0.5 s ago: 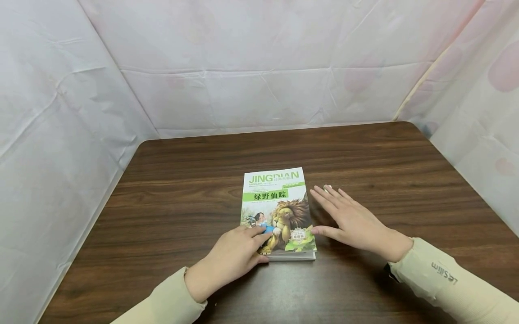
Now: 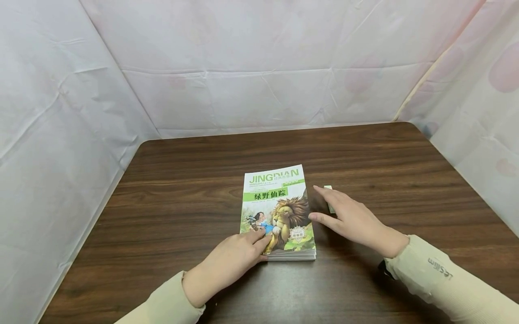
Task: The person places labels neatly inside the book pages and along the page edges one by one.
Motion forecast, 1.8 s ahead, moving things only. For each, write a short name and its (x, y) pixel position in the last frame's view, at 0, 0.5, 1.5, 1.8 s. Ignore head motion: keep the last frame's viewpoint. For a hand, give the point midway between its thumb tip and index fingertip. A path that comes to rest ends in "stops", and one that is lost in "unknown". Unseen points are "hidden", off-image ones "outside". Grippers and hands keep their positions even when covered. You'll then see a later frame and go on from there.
right hand: (312, 201) (308, 198) (302, 195) (302, 196)

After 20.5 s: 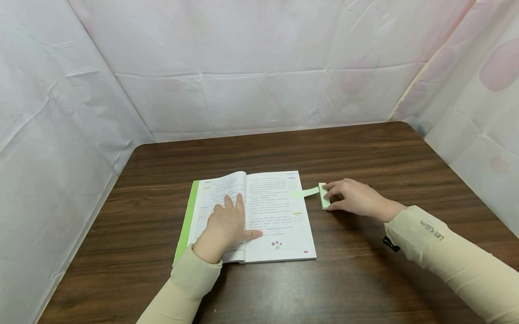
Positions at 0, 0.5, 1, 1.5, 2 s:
right hand: (327, 205) (328, 206) (327, 196) (327, 191) (325, 191)

